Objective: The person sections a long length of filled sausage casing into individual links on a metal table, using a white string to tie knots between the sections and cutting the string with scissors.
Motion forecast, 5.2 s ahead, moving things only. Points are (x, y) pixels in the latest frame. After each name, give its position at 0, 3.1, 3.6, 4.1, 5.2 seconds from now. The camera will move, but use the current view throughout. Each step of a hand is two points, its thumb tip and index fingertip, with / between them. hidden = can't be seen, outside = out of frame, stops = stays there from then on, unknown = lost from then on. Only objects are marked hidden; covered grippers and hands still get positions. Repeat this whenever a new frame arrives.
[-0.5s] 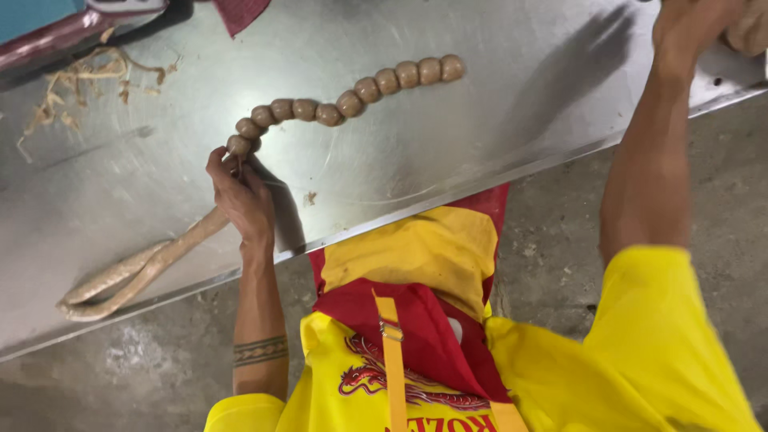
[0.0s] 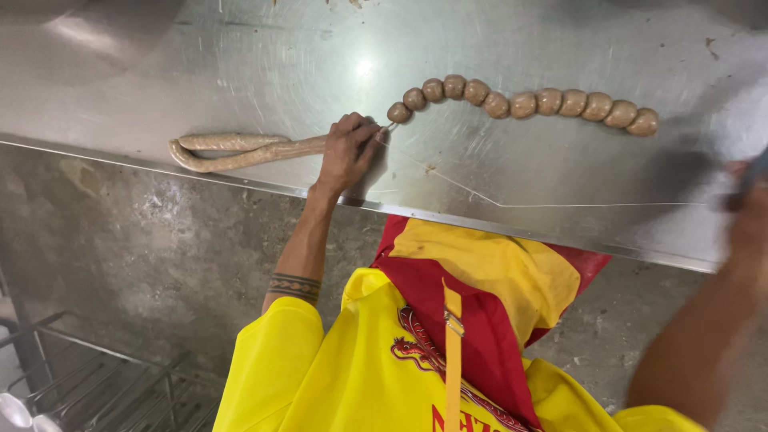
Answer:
long filled sausage casing: (192, 160) (227, 161) (236, 169) (300, 184) (549, 71)
white string: (500, 204) (582, 200) (452, 211) (530, 212) (530, 212)
left hand: (381, 137)/(381, 130) (453, 114)/(446, 75) (274, 173)/(236, 141) (362, 196)/(363, 178) (418, 114)/(410, 110)
right hand: outside/(764, 151) (731, 203)/(751, 191) (493, 151)/(498, 147) (341, 189)/(347, 164) (683, 181)/(709, 175)

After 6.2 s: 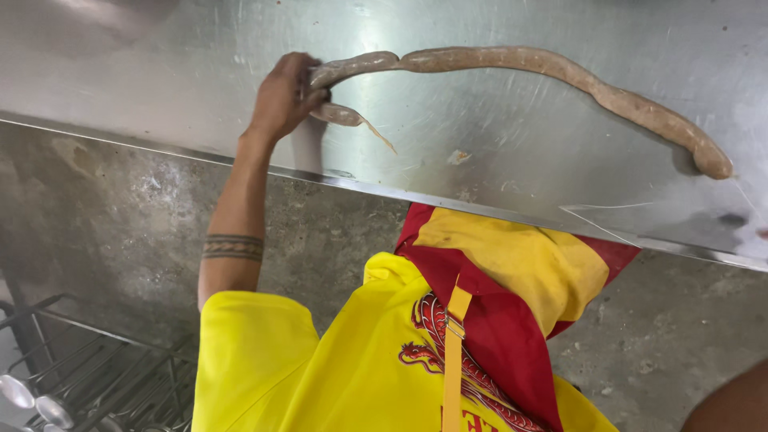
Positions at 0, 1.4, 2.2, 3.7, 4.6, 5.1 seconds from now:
long filled sausage casing: (510, 56) (490, 61) (509, 48) (483, 62) (455, 69) (440, 125)
white string: (594, 216) (623, 169) (606, 198) (597, 201) (672, 213) (672, 213)
left hand: (326, 94)/(314, 65) (460, 40)/(460, 35) (612, 165)/(605, 147) (577, 168)/(572, 163) (424, 98)/(412, 81) (417, 163)/(409, 133)
right hand: (687, 189)/(729, 172) (656, 160)/(616, 180) (648, 217)/(642, 199) (590, 216)/(614, 182) (699, 267)/(705, 260) (473, 143)/(483, 104)

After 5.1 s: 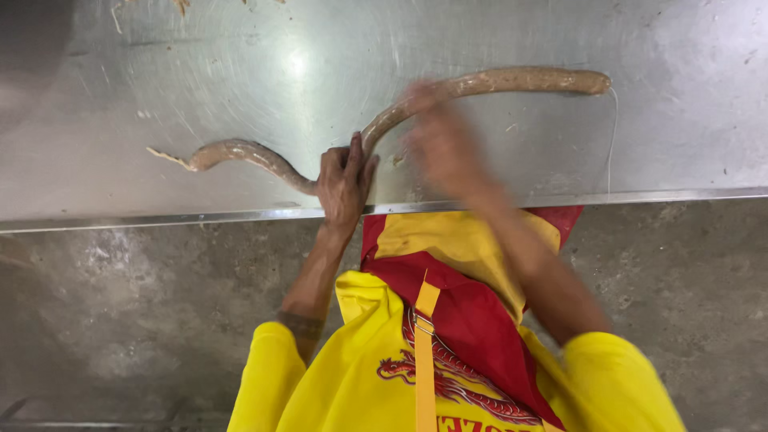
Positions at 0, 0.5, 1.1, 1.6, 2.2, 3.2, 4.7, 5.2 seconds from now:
long filled sausage casing: (382, 122) (402, 124) (411, 118) (403, 107) (404, 120) (404, 121) (379, 123) (383, 123)
white string: (611, 150) (611, 150) (611, 150) (624, 198) hidden (620, 110) (578, 188) (604, 121)
left hand: (371, 164)/(354, 136) (362, 164)/(359, 149) (584, 94)/(600, 71) (604, 67)/(626, 37) (569, 74)/(598, 27) (548, 76)/(584, 15) (530, 66)/(540, 58) (502, 79)/(550, 51)
right hand: (417, 135)/(417, 94) (463, 81)/(472, 36) (633, 105)/(674, 73) (666, 323)/(661, 310) (561, 100)/(589, 79) (634, 102)/(693, 78) (635, 300)/(628, 294) outside

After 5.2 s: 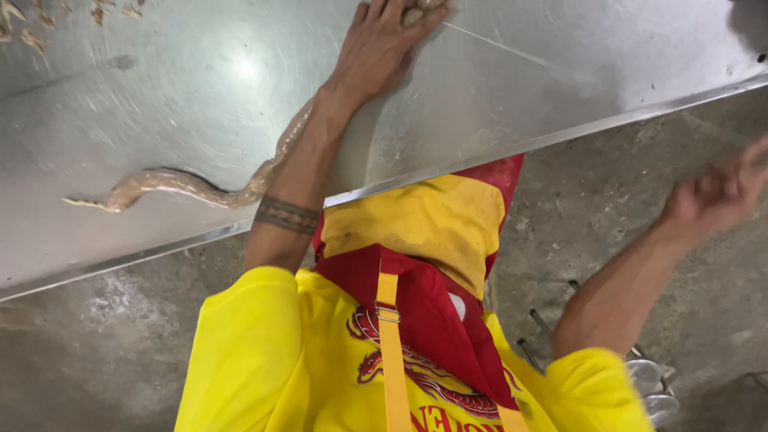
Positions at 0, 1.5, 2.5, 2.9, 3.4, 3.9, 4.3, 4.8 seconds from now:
long filled sausage casing: (288, 138) (301, 141) (296, 162) (305, 161) (285, 163) (314, 151) (304, 146) (295, 159)
white string: (540, 62) hidden (475, 90) (483, 160) (507, 91) (405, 147) (462, 224) (462, 142)
left hand: (405, 53)/(442, 11) (392, 65)/(364, 9) (390, 96)/(369, 28) (377, 73)/(368, 55) (377, 109)/(399, 66) (375, 84)/(361, 74) (375, 96)/(394, 82) (392, 108)/(394, 99)
right hand: (747, 169)/(767, 142) (444, 33)/outside (557, 8)/outside (571, 250)/(566, 241) (688, 153)/(725, 126) (456, 233)/(453, 175) (571, 340)/(553, 326) (589, 277)/(584, 259)

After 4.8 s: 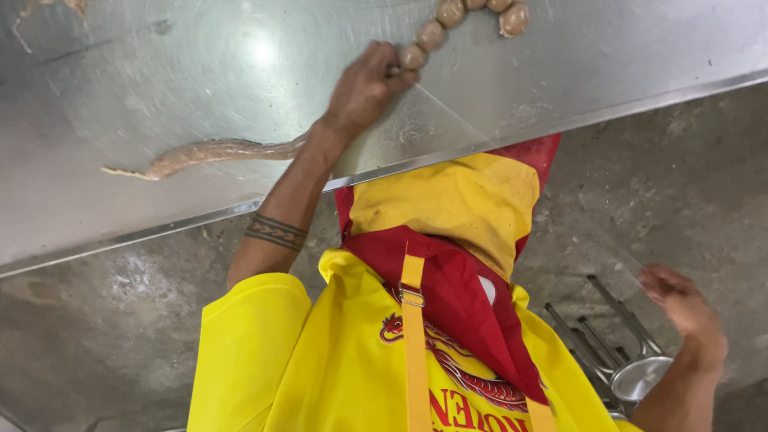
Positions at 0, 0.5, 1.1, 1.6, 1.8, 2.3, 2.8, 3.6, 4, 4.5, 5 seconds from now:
long filled sausage casing: (314, 137) (348, 120) (342, 113) (360, 124) (357, 118) (354, 101) (360, 73) (361, 68) (363, 79) (408, 60) (416, 61)
white string: (480, 132) (503, 73) (480, 160) (500, 137) (500, 137) (500, 137) (500, 137) (589, 49) (518, 76) (527, 162) (517, 40)
left hand: (416, 89)/(418, 79) (412, 94)/(410, 88) (404, 96)/(405, 90) (418, 150)/(408, 138) (434, 95)/(425, 91) (432, 53)/(431, 63) (434, 11)/outside (433, 42)/outside outside (460, 13)/outside outside
right hand: (604, 274)/(599, 256) (555, 48)/(573, 28) (626, 267)/(617, 262) (500, 75)/(532, 42) outside (557, 29)/(570, 4) outside outside (441, 103)/(443, 53) (609, 256)/(602, 248) outside

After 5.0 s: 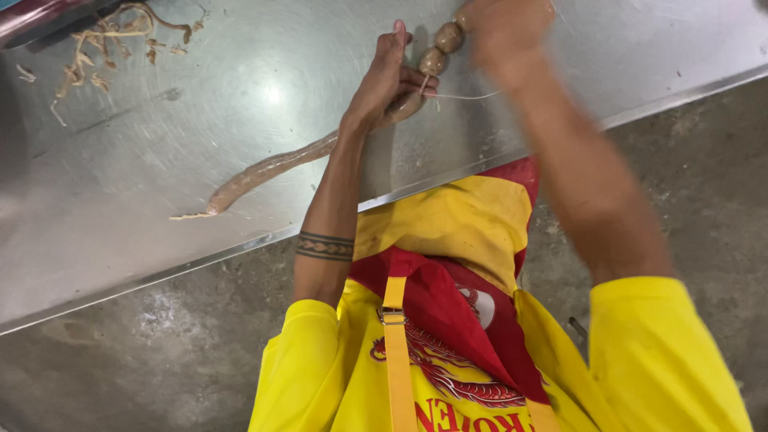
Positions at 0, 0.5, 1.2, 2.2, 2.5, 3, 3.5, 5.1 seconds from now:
long filled sausage casing: (394, 113) (326, 133) (380, 114) (383, 34) (350, 56) (353, 48) (352, 51) (373, 57)
white string: (474, 96) (516, 119) (430, 147) (430, 147) (478, 111) (527, 74) (548, 74) (357, 82)
left hand: (401, 30)/(413, 39) (413, 46)/(401, 16) (268, 189)/(243, 176) (296, 180)/(282, 170) (300, 182)/(278, 167) (412, 71)/(430, 51) (406, 61)/(427, 23) (371, 48)/(355, 11)
right hand: (492, 36)/outside (619, 287)/(611, 282) (657, 142)/(686, 122) (283, 161)/(267, 120) (373, 37)/outside (617, 132)/(659, 117) outside (394, 136)/(387, 63)

